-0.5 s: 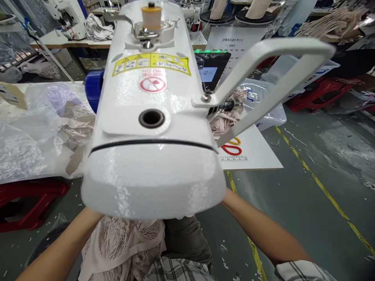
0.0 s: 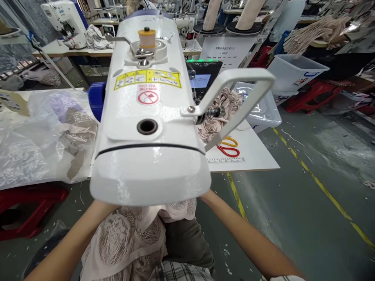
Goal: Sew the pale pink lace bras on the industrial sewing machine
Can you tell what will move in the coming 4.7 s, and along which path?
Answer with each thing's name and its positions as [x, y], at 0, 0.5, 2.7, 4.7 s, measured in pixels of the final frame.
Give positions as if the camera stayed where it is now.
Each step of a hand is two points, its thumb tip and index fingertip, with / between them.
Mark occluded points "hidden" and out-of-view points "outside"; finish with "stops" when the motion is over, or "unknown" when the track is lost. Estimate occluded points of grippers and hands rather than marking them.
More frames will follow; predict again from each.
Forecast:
pale pink lace bra: hidden [175, 197] [170, 202] [197, 204]
pale pink lace bra: [126, 244] [126, 244] [126, 244] [195, 261]

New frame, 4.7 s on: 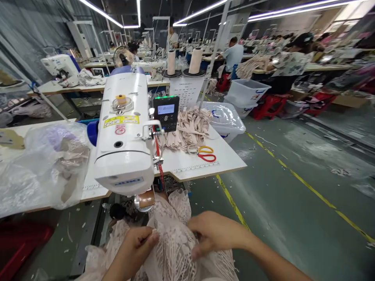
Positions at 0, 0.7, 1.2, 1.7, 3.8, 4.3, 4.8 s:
pale pink lace bra: [175, 246] [154, 215] [152, 217] [155, 215] hidden [154, 208] [162, 204]
left hand: [160, 232]/[145, 246] [138, 196]/[136, 202] [134, 197]/[132, 201] [134, 199]/[118, 213] unknown
right hand: [189, 261]/[186, 235] [151, 192]/[163, 201] [158, 207]/[153, 206] [173, 215]/[172, 224] unknown

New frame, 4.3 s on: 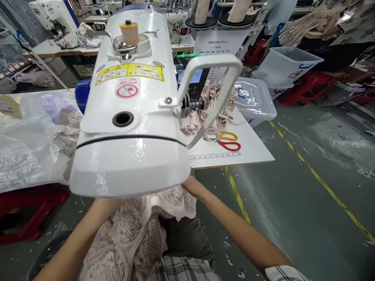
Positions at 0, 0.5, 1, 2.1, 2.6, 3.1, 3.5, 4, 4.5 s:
pale pink lace bra: [164, 203] [172, 195] [171, 239] [163, 207] [165, 207] [177, 204] [169, 203] [164, 214] [164, 214]
pale pink lace bra: hidden hidden hidden [121, 252] [121, 252] [121, 252] [120, 260] outside hidden
right hand: [173, 176]/[166, 169] [194, 177]/[187, 172] [163, 211]/[166, 218] [168, 185]/[181, 192] [178, 191]/[183, 199] [217, 188]/[223, 197] [169, 206]/[170, 192] outside [190, 253]/[185, 218]

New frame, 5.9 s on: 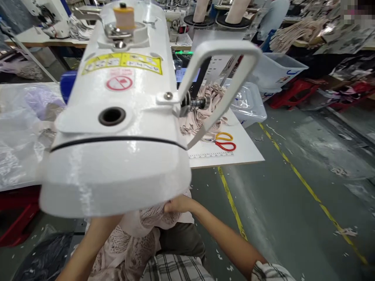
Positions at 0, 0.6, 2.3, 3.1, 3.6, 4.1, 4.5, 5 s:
pale pink lace bra: [155, 217] [172, 209] [151, 214] [158, 205] [178, 211] [157, 218] [157, 212] [160, 208]

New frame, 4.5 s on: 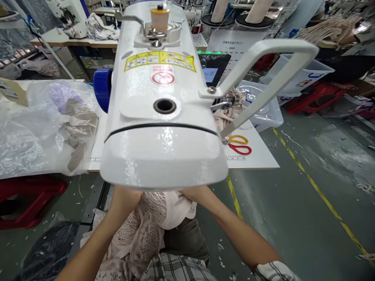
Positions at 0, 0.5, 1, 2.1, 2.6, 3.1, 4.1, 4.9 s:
pale pink lace bra: [167, 207] [169, 204] [169, 202] [199, 199] stops
left hand: [145, 179]/[144, 180] [143, 202]/[134, 184] [163, 214]/[160, 199] unknown
right hand: [163, 180]/[173, 187] [175, 185]/[185, 194] [185, 191]/[187, 200] unknown

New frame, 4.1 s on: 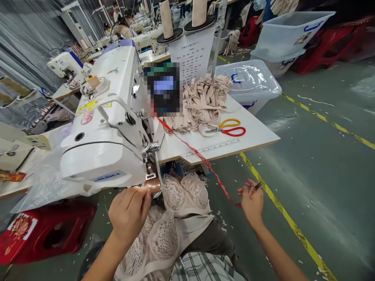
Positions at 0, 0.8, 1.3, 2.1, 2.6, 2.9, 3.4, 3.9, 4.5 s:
thread snips on a red ribbon: hidden [168, 195] [175, 193] [184, 210] [167, 205] [164, 195] [201, 173] hidden hidden
left hand: [147, 192]/[148, 190] [140, 187]/[139, 194] [143, 180]/[138, 195] [158, 208]/[162, 201] [156, 193]/[157, 196] [157, 195]/[158, 196] [148, 180]/[147, 192] [148, 180]/[145, 195] [148, 180]/[143, 190]

